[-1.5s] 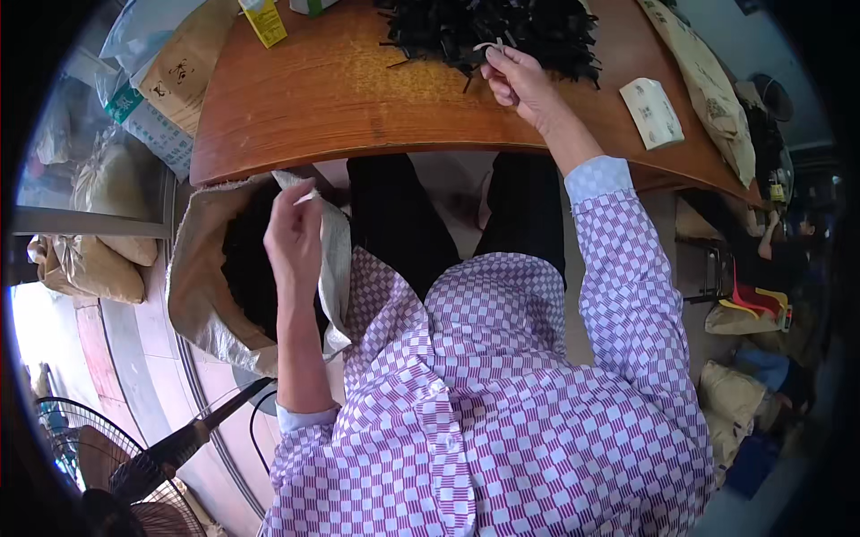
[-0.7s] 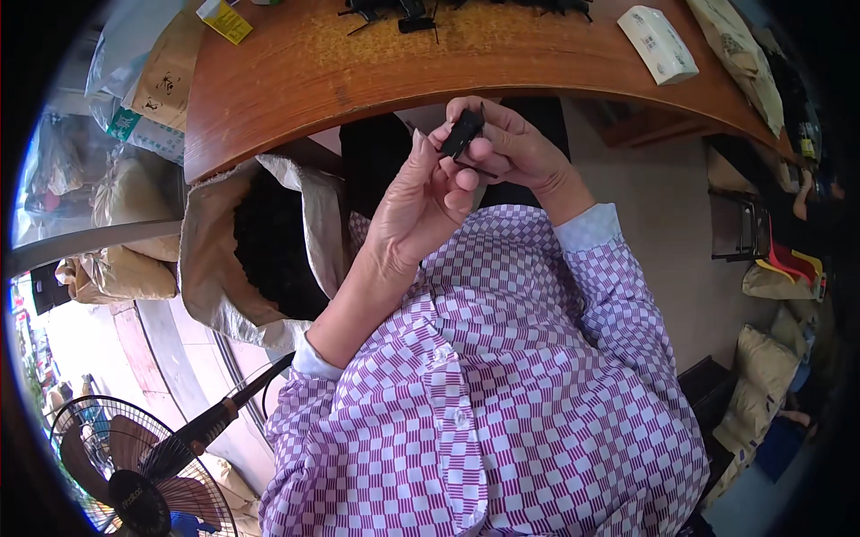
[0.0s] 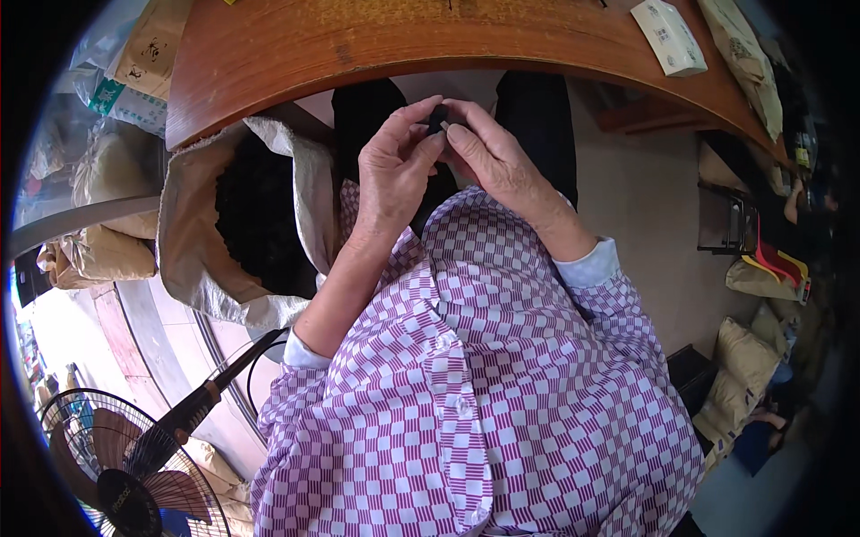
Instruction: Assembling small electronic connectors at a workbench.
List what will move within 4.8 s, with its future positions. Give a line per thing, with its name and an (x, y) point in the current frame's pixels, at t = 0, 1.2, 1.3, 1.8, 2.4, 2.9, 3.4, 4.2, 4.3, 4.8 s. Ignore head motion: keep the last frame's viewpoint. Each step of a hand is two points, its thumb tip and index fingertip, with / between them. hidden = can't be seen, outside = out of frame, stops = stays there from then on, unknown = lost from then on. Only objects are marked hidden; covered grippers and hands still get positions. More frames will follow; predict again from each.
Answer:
thin metal tool: (445, 126) (494, 107) (494, 110) (450, 129) (408, 136) hidden hidden hidden hidden hidden
small black plastic connector: (437, 118) (449, 127) (458, 132) (434, 137) (396, 135) (297, 150) (276, 166) hidden hidden hidden
small black plastic connector: outside outside outside outside outside outside outside (443, 150) (444, 155) (439, 167)
left hand: (440, 139)/(438, 105) (442, 123)/(449, 95) (453, 130)/(461, 101) (446, 151)/(441, 122) (408, 144)/(401, 124) (313, 145)/(302, 140) (292, 157)/(277, 135) (453, 183)/(443, 140) (452, 183)/(446, 142) (439, 185)/(438, 153)
right hand: (454, 126)/(434, 109) (472, 120)/(465, 118) (477, 124)/(470, 123) (452, 141)/(442, 148) (416, 141)/(411, 138) (408, 78)/(407, 62) (465, 14)/(455, 12) (450, 167)/(452, 163) (451, 165)/(453, 161) (440, 174)/(447, 173)

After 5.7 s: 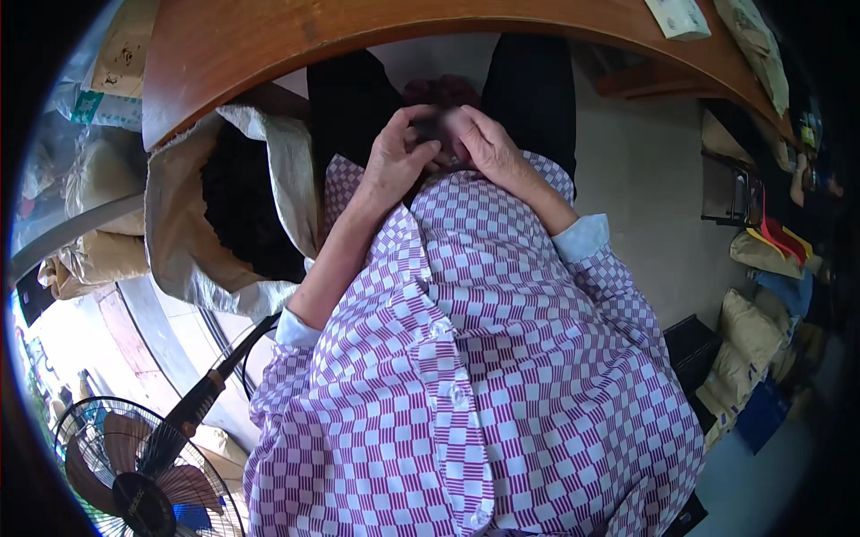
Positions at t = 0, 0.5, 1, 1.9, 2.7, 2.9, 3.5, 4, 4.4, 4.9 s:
thin metal tool: hidden hidden (436, 132) (470, 93) (459, 104) (459, 105) (422, 108) (399, 112) (402, 90) (416, 88)
small black plastic connector: (427, 130) (425, 127) (424, 131) (383, 103) (435, 144) (428, 132) (413, 103) (393, 114) (386, 87) (414, 73)
left hand: (435, 144)/(432, 111) (438, 142)/(431, 126) (435, 142)/(429, 124) (374, 97)/(383, 63) (425, 132)/(453, 102) (434, 136)/(445, 104) (415, 120)/(418, 86) (397, 129)/(401, 93) (390, 104)/(393, 69) (404, 96)/(415, 60)
right hand: (450, 119)/(444, 131) (443, 132)/(440, 136) (440, 135)/(439, 138) (449, 106)/(442, 108) (447, 123)/(427, 118) (441, 120)/(434, 121) (432, 107)/(409, 95) (403, 115)/(384, 103) (407, 93)/(382, 88) (420, 86)/(399, 74)

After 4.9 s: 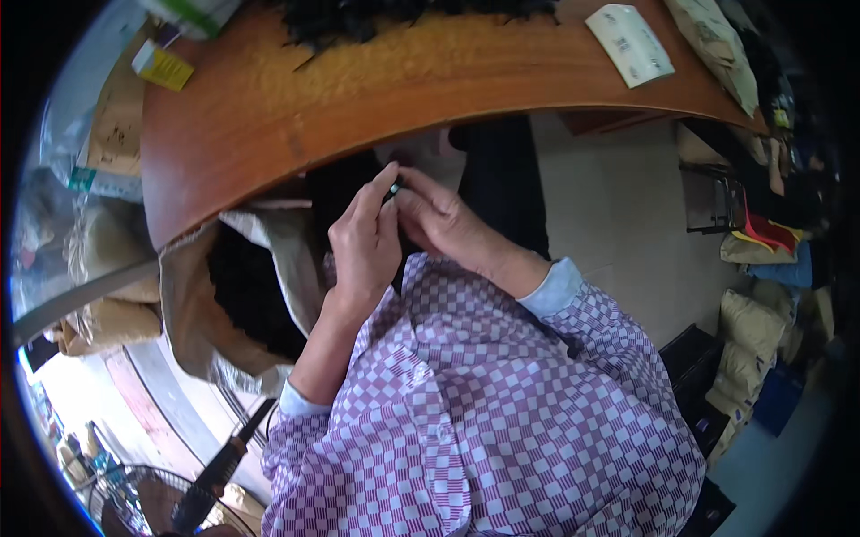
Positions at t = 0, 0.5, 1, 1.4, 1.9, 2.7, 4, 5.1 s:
thin metal tool: (395, 189) (534, 50) (548, 46) (409, 131) (399, 150) (385, 178) (406, 182) (365, 6)
small black plastic connector: (391, 192) (433, 164) hidden hidden hidden hidden hidden hidden
small black plastic connector: hidden (540, 13) (506, 22) (362, 137) (363, 180) (379, 185) (382, 216) (219, 280)
left hand: (385, 200)/(392, 165) (431, 163)/(439, 143) (441, 159)/(448, 165) (392, 165)/(351, 109) (378, 196)/(364, 154) (384, 195)/(379, 159) (400, 220)/(390, 189) (229, 270)/(213, 261)
right hand: (399, 190)/(379, 174) (514, 59)/(528, 60) (532, 47)/(535, 67) (406, 140)/(420, 170) (390, 167)/(378, 175) (389, 186)/(372, 169) (391, 204)/(392, 207) (361, 19)/outside

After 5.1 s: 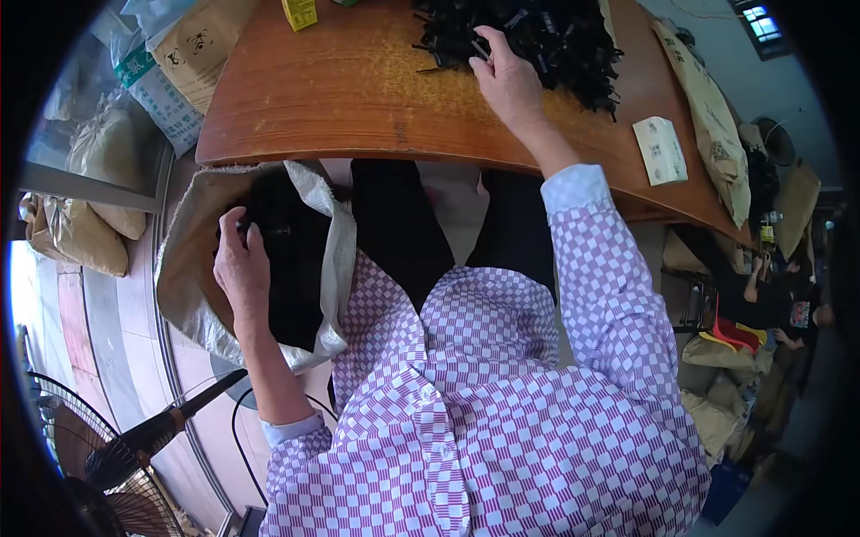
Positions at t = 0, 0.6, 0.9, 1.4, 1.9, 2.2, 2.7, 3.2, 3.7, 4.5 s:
thin metal tool: (481, 50) (517, 70) (506, 112) (481, 204) (438, 207) (428, 200) (482, 187) (497, 196) (460, 202) hidden
small black plastic connector: hidden (483, 70) (458, 129) (433, 195) (423, 205) (422, 200) (425, 191) (473, 216) (455, 197) (319, 193)
left hand: (254, 228)/(240, 212) (371, 190)/(369, 168) (420, 149)/(436, 141) (434, 189)/(437, 173) (434, 215)/(428, 194) (423, 212)/(419, 189) (423, 190)/(431, 159) (475, 221)/(488, 197) (447, 212)/(454, 182) (324, 201)/(320, 172)
right hand: (473, 58)/(480, 35) (500, 73)/(488, 77) (479, 171)/(475, 175) (482, 226)/(477, 214) (446, 212)/(438, 208) (431, 207)/(423, 200) (465, 195)/(457, 183) (481, 212)/(470, 204) (473, 203)/(447, 189) (432, 119)/(443, 109)

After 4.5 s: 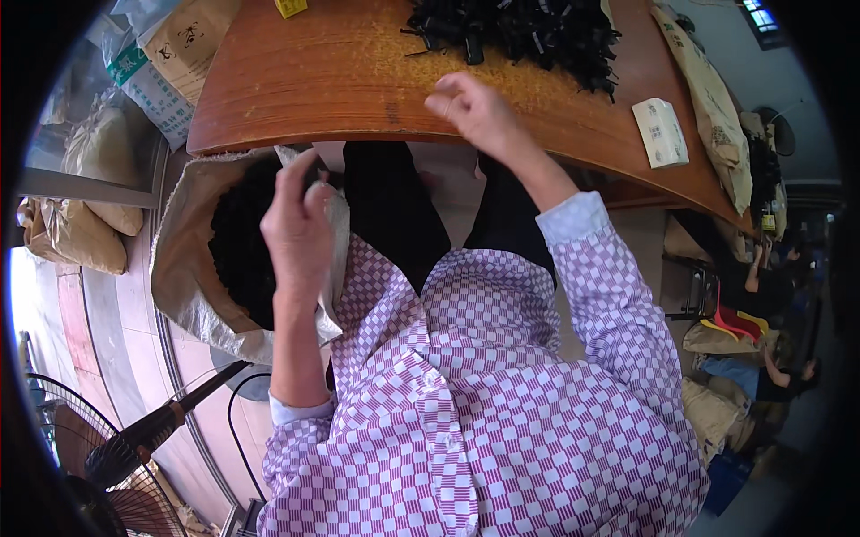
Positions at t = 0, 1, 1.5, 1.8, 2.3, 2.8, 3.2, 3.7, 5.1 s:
thin metal tool: hidden (534, 43) (502, 83) (479, 115) (433, 180) (428, 181) (482, 178) (486, 179) (471, 68)
small black plastic connector: hidden (517, 57) (463, 191) (450, 185) (432, 174) (426, 181) (421, 171) (458, 202) (260, 195)
left hand: (317, 185)/(313, 156) (420, 161)/(409, 134) (446, 167)/(465, 163) (448, 192)/(454, 168) (431, 191)/(432, 162) (419, 192)/(431, 168) (415, 171)/(417, 143) (453, 201)/(461, 175) (268, 196)/(256, 180)
right hand: (428, 100)/(439, 91) (512, 69)/(520, 54) (478, 193)/(472, 175) (470, 198)/(466, 160) (442, 184)/(424, 166) (436, 184)/(416, 183) (468, 190)/(453, 182) (470, 193)/(464, 196) (451, 78)/(465, 66)

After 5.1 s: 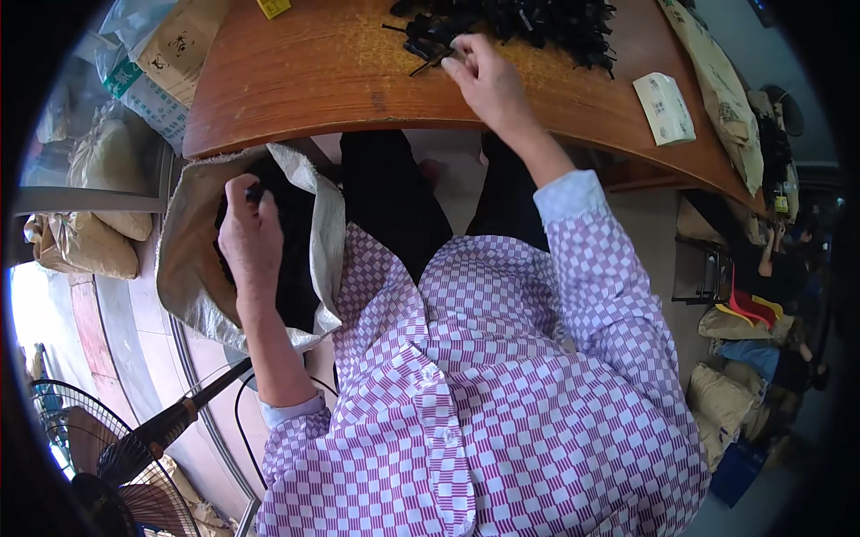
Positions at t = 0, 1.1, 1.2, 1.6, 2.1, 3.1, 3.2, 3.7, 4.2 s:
thin metal tool: (460, 52) (487, 131) (483, 132) (436, 148) (422, 147) (487, 149) (480, 154) (430, 166) (393, 156)
small black plastic connector: hidden (457, 140) (453, 145) (432, 142) (419, 150) (460, 176) (453, 175) (416, 163) (383, 157)
left hand: (264, 195)/(250, 181) (457, 156)/(449, 132) (451, 157)/(446, 135) (430, 159)/(429, 128) (415, 163)/(418, 134) (457, 183)/(465, 147) (461, 190)/(467, 150) (429, 178)/(425, 155) (391, 169)/(384, 146)
right hand: (439, 64)/(454, 51) (465, 137)/(457, 135) (468, 139)/(456, 139) (444, 151)/(426, 135) (428, 147)/(412, 131) (473, 167)/(457, 163) (461, 174)/(451, 169) (436, 171)/(427, 180) (395, 162)/(390, 158)

